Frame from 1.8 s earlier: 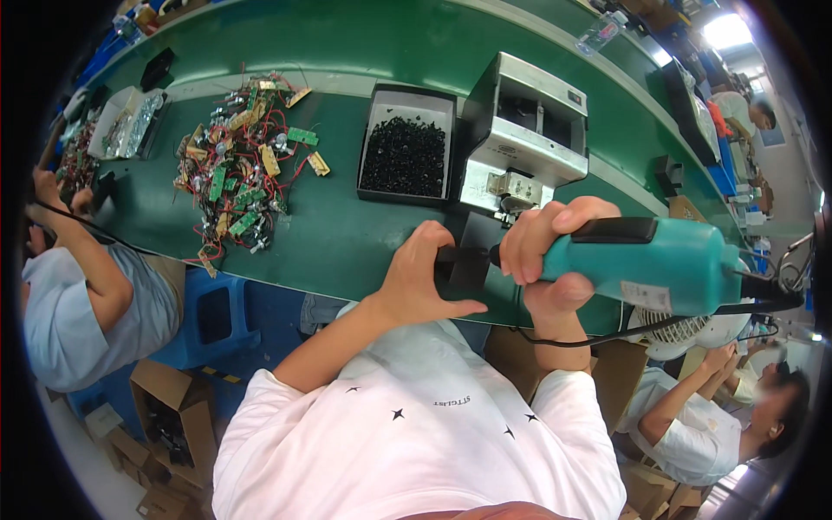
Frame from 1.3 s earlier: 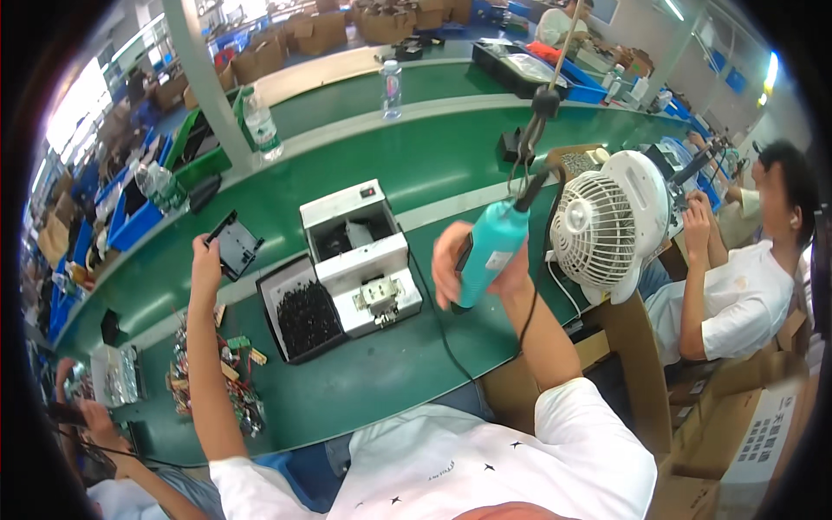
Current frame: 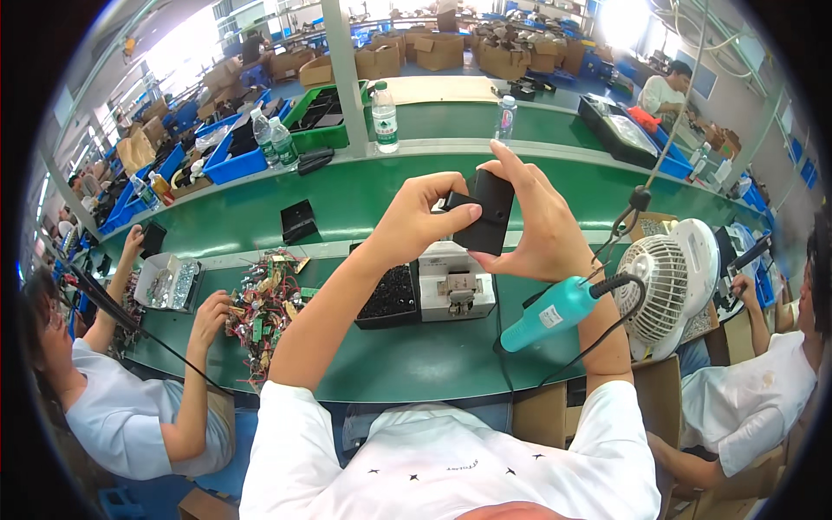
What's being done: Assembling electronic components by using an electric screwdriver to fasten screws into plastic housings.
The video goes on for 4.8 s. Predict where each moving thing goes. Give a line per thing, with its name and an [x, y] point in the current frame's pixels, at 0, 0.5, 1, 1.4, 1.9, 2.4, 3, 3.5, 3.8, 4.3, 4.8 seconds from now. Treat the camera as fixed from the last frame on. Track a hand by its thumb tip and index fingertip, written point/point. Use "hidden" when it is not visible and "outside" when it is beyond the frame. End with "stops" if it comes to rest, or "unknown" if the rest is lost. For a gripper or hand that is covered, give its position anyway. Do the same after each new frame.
teal electric screwdriver: [550, 313] [550, 313] [550, 313] [521, 264] [465, 248] [486, 278] [429, 285] [535, 314] [549, 296] [554, 290] [548, 313]
black plastic housing: [482, 212] [473, 246] [443, 281] [434, 334] [434, 337] [435, 339] [433, 340] [393, 329] [342, 207] [213, 228] [213, 228]
left hand: [475, 213]/[467, 216] [464, 249]/[457, 249] [424, 305]/[410, 306] [428, 351]/[420, 356] [431, 348]/[420, 356] [435, 351]/[425, 357] [438, 350]/[426, 357] [411, 344]/[381, 307] [315, 184]/[306, 176] [361, 210]/[363, 115] [332, 409]/[258, 321]
right hand: [490, 244]/[493, 147] [483, 276]/[477, 177] [558, 262]/[537, 183] [573, 290]/[500, 238] [528, 264]/[474, 221] [587, 309]/[491, 234] [530, 324]/[446, 266] [615, 354]/[537, 289] [610, 322]/[555, 278] [577, 313]/[536, 276] [559, 300]/[548, 253]

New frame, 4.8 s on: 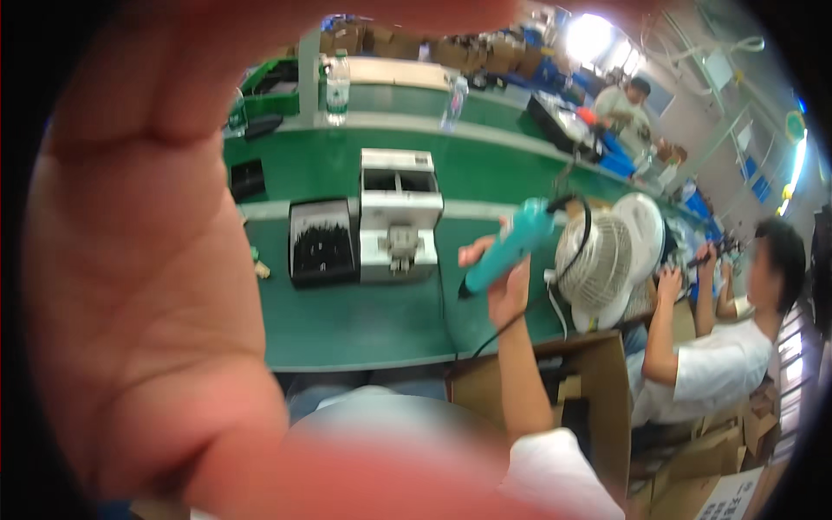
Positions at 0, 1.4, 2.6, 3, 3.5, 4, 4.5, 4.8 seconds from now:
teal electric screwdriver: [510, 250] [533, 203] stops
left hand: [284, 300]/[224, 166] [429, 348]/[412, 348] [442, 348]/[425, 346] stops
right hand: [513, 258]/[500, 216] [470, 223]/[465, 226] [484, 224]/[477, 226] [493, 229]/[489, 230] [495, 220]/[488, 221] [484, 224]/[482, 223] stops

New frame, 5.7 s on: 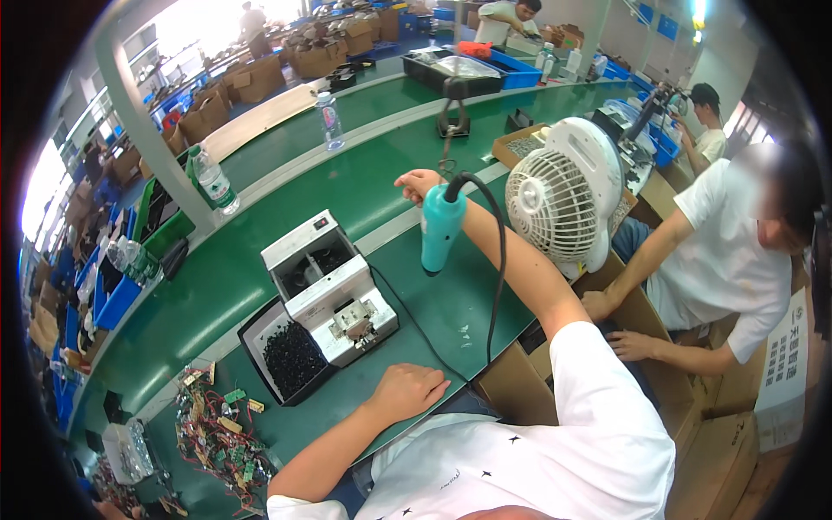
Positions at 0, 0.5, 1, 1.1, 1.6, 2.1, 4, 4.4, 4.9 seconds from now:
teal electric screwdriver: [441, 227] [441, 227] [441, 227] [441, 227] [441, 227] [441, 227] [410, 257] [398, 279] [405, 286]
black plastic housing: [452, 123] [437, 128] [364, 126] [375, 159] [329, 285] [312, 314] [365, 384] stops
left hand: [443, 380]/[427, 386] [447, 384]/[433, 388] [435, 388]/[427, 391] [400, 381]/[398, 376] [330, 320]/[329, 293] [345, 333]/[356, 313] [373, 396]/[371, 410] [374, 394]/[372, 408] [377, 386]/[362, 399]
right hand: [403, 182]/[400, 186] [429, 134]/[433, 126] [360, 158]/[367, 152] [353, 184]/[360, 175] [359, 297]/[343, 269] [368, 318]/[357, 301] [379, 296]/[326, 266] [366, 345]/[316, 300] [369, 375]/[322, 328]

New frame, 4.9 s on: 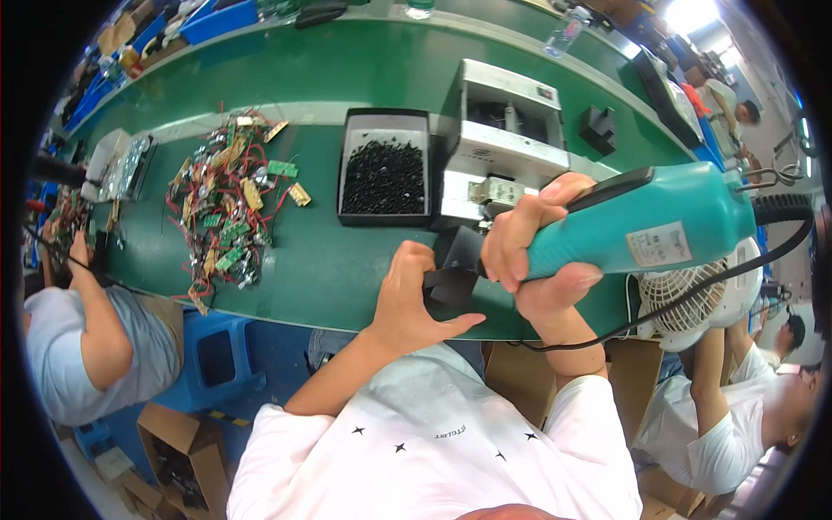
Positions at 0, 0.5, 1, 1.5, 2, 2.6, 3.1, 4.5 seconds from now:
teal electric screwdriver: [624, 227] [652, 257] [641, 189] [641, 189] [641, 189] [614, 276] [611, 182] [613, 202]
black plastic housing: [456, 270] [349, 67] [203, 89] stops
black plastic housing: [598, 130] [598, 130] [589, 110] [596, 82] [556, 136] [442, 303] [459, 266] [456, 271]
left hand: [457, 278]/[434, 279] [328, 48]/[317, 50] [473, 38]/[481, 11] [589, 94]/[572, 109] [516, 129]/[511, 160] [421, 306]/[407, 319] [448, 271]/[438, 286] [446, 271]/[430, 290]
right hand: [598, 288]/[535, 183] [676, 233]/[617, 187] [585, 107]/[604, 97] [627, 125]/[634, 59] [535, 200]/[539, 182] [671, 301]/[613, 220] [640, 225]/[583, 126] [634, 288]/[525, 165]

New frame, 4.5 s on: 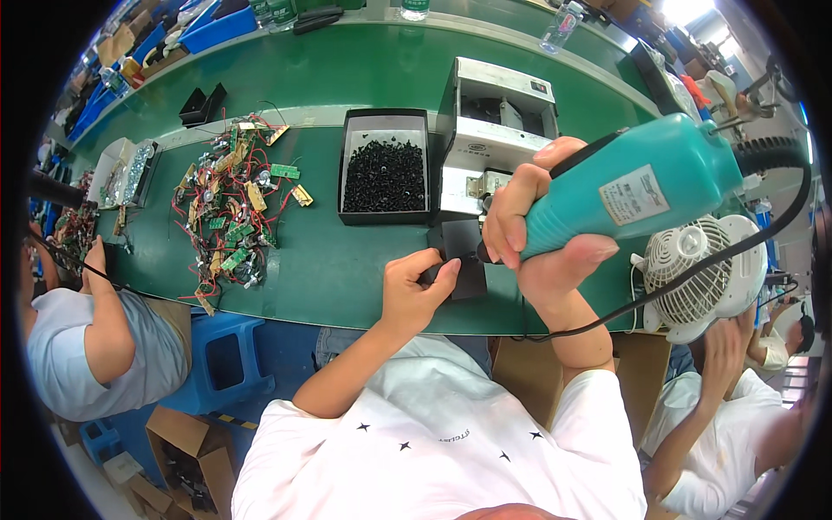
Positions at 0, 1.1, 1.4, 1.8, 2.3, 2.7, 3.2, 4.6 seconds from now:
teal electric screwdriver: [618, 192] [603, 160] [621, 176] [632, 182] [640, 161] [629, 195] [650, 201] [650, 201]
black plastic housing: [459, 259] [248, 23] stops
left hand: [451, 263]/[436, 282] [379, 9]/outside [565, 79]/outside [483, 12]/outside [629, 11]/outside [629, 270]/[661, 176] [457, 307]/[439, 310] [445, 285]/[432, 287]
right hand: [634, 267]/[524, 151] [578, 170]/[618, 154] [583, 173]/[616, 156] [600, 174]/[632, 146] [598, 164]/[628, 138] [643, 185]/[634, 160] [570, 133]/[563, 136] [545, 144]/[542, 142]

